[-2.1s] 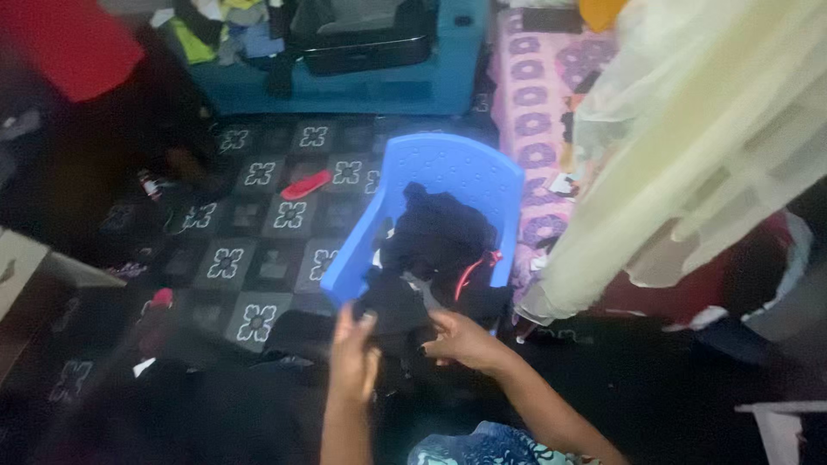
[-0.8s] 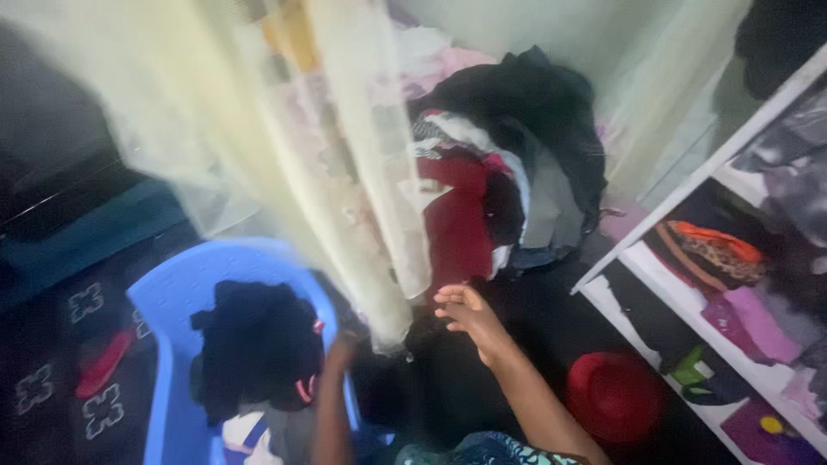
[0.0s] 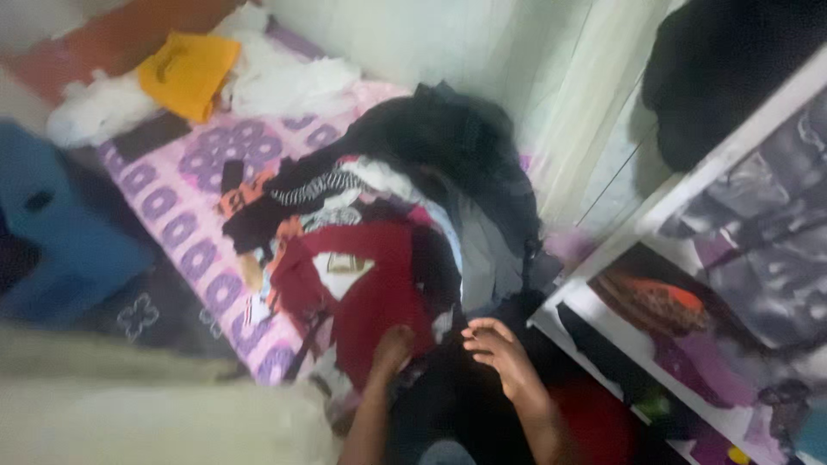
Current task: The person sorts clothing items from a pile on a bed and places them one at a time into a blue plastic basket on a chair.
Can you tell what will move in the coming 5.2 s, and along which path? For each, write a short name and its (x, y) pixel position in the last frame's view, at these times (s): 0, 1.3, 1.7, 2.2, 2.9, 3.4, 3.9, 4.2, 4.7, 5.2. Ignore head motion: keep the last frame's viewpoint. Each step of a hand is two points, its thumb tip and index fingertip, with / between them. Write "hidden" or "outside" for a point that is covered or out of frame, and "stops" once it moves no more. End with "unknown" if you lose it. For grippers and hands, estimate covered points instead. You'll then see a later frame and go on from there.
dark red T-shirt: (362, 291) (411, 298) (472, 392) outside outside outside outside stops
left hand: (413, 336)/(412, 337) (447, 285)/(432, 267) (430, 384)/(419, 363) outside outside outside outside (353, 464)/(350, 452) (411, 384)/(405, 381) (387, 303)/(378, 293)
right hand: (479, 328)/(471, 323) (448, 279)/(444, 258) (477, 362)/(466, 341) (457, 367)/(455, 344) outside outside outside (363, 464)/(358, 449) (452, 360)/(447, 359) (449, 279)/(446, 282)

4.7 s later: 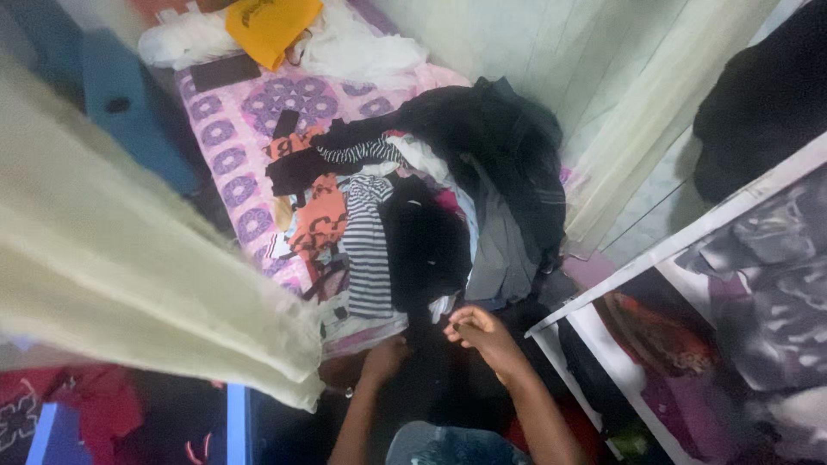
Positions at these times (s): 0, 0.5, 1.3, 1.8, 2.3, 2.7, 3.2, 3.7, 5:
navy and white striped top: (367, 245) (367, 245) (363, 205) (395, 257) (408, 317) (428, 363) (347, 373) (243, 415) (119, 399)
left hand: (408, 345)/(403, 342) (402, 270)/(396, 259) (346, 185)/(347, 182) (367, 202)/(376, 200) (385, 289)/(391, 289) (372, 324)/(406, 289) (243, 387)/(245, 367) outside (242, 374)/(243, 383)
right hand: (457, 321)/(453, 320) (470, 256)/(466, 259) (454, 230)/(454, 236) (448, 237)/(429, 245) (419, 304)/(415, 291) (434, 390)/(422, 366) (401, 348)/(398, 346) (316, 351)/(312, 353) (292, 438)/(288, 420)

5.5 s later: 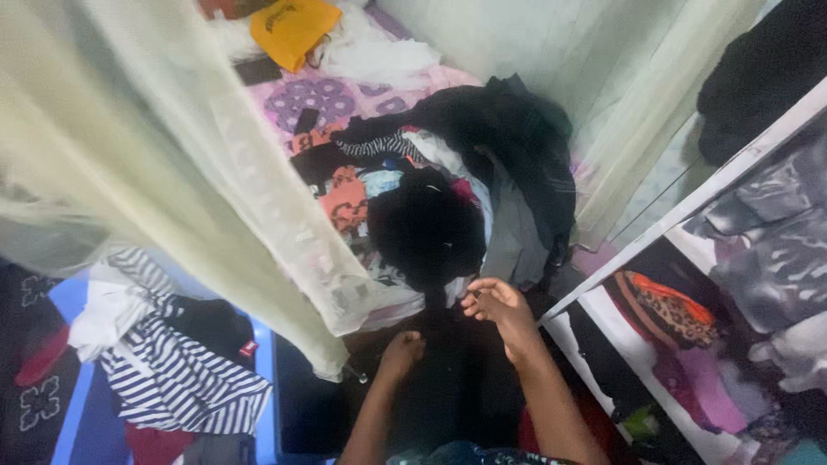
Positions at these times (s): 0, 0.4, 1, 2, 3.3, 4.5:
black shirt with white lettering: (426, 232) (426, 232) (426, 232) (419, 205) (462, 277) (333, 413)
left hand: (423, 340)/(422, 339) (443, 316)/(440, 314) (421, 227)/(409, 214) (409, 178)/(409, 174) (419, 230)/(392, 172) (233, 396)/(191, 360)
right hand: (476, 291)/(469, 291) (509, 268)/(502, 267) (500, 217)/(494, 222) (494, 196)/(488, 204) (511, 249)/(499, 230) (379, 330)/(359, 322)

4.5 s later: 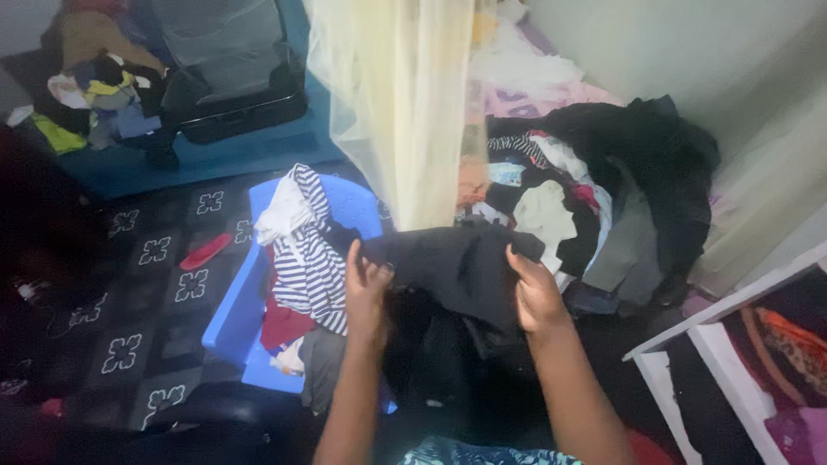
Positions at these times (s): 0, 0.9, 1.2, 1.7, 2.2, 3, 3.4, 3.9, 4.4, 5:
black shirt with white lettering: (450, 316) (312, 338) (293, 292) (319, 278) stops
white top: (545, 220) (545, 220) (545, 220) (545, 220) (545, 220) (545, 220) (549, 210) (625, 175) (593, 227) (614, 273)
left hand: (383, 269)/(356, 237) (265, 303)/(271, 294) (243, 234)/(235, 209) (385, 275)/(378, 267) (526, 326)/(522, 317) (569, 250)/(562, 247) (573, 230)/(567, 226) (643, 157)/(637, 152) (588, 143)/(577, 129) (599, 260)/(606, 223)
right hand: (514, 250)/(495, 242) (414, 300)/(395, 293) (445, 294)/(431, 287) (504, 298)/(493, 288) (638, 280)/(629, 273) (700, 259)/(694, 254) (690, 233)/(683, 230) (651, 189)/(662, 179) (655, 234)/(656, 226) (605, 243)/(603, 211)

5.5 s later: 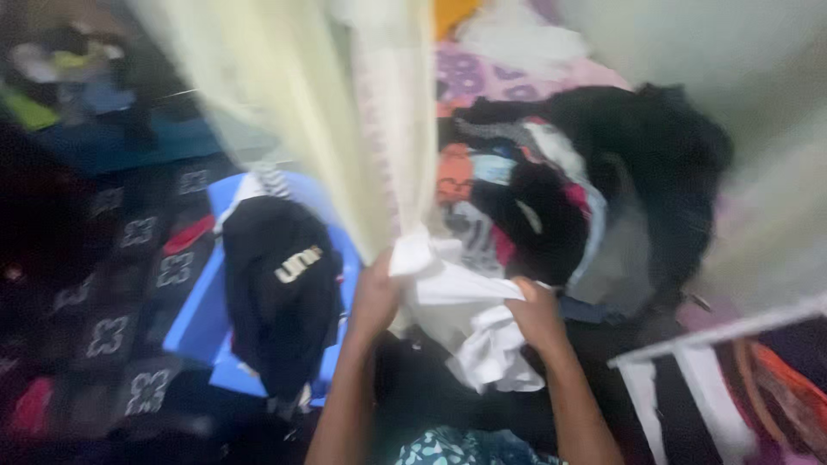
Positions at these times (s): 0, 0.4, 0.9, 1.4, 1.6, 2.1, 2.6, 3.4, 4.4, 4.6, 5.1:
white top: (463, 310) (391, 347) (274, 302) (261, 264) stops
black top with pale inner collar: (543, 226) (543, 226) (543, 226) (543, 226) (543, 226) (543, 226) (543, 226) (525, 223) (598, 269) (608, 313) (547, 346)
left hand: (403, 269)/(404, 245) (379, 345)/(377, 325) (246, 241)/(221, 223) (367, 303)/(363, 296) (406, 332)/(406, 326) (493, 314)/(487, 308) (540, 270)/(535, 270) (509, 177)/(504, 189) (628, 209)/(637, 200) (596, 273)/(611, 251) (485, 314)/(489, 301)
right hand: (505, 300)/(503, 285) (387, 322)/(385, 292) (356, 310)/(356, 284) (391, 314)/(396, 291) (434, 318)/(438, 294) (600, 335)/(599, 317) (644, 283)/(638, 275) (622, 258)/(618, 266) (623, 242)/(621, 230) (653, 259)/(647, 241) (642, 276)/(643, 256)

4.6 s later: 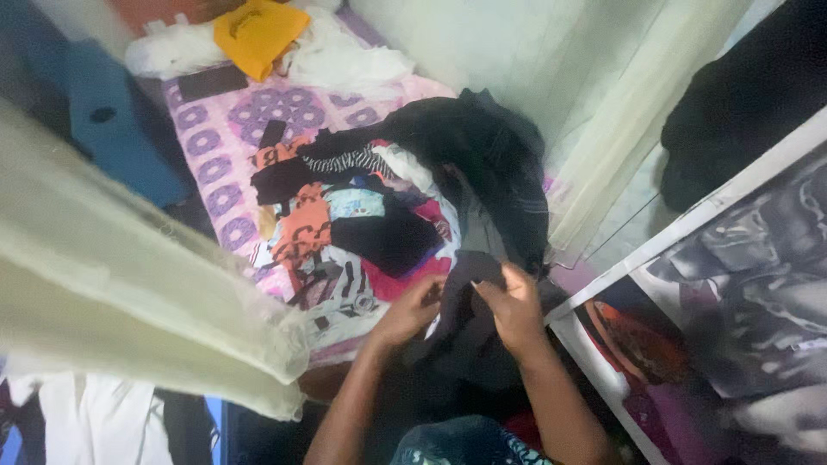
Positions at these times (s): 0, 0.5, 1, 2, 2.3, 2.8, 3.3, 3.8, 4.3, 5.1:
black top with pale inner collar: (465, 336) (422, 388) (311, 460) outside outside (72, 430) (72, 430) (72, 430) hidden hidden
left hand: (442, 304)/(451, 277) (358, 374)/(360, 357) (179, 441)/(187, 420) outside outside (162, 383)/(154, 367) (344, 409)/(345, 392) (436, 372)/(435, 360) (429, 307)/(425, 298) (401, 239)/(399, 235)
right hand: (477, 284)/(468, 268) (469, 306)/(465, 285) (358, 361)/(353, 338) (198, 428)/(197, 420) (207, 413)/(208, 406) (244, 407)/(246, 400) (377, 367)/(374, 360) (476, 327)/(471, 324) (476, 261)/(472, 262) (465, 231)/(461, 236)

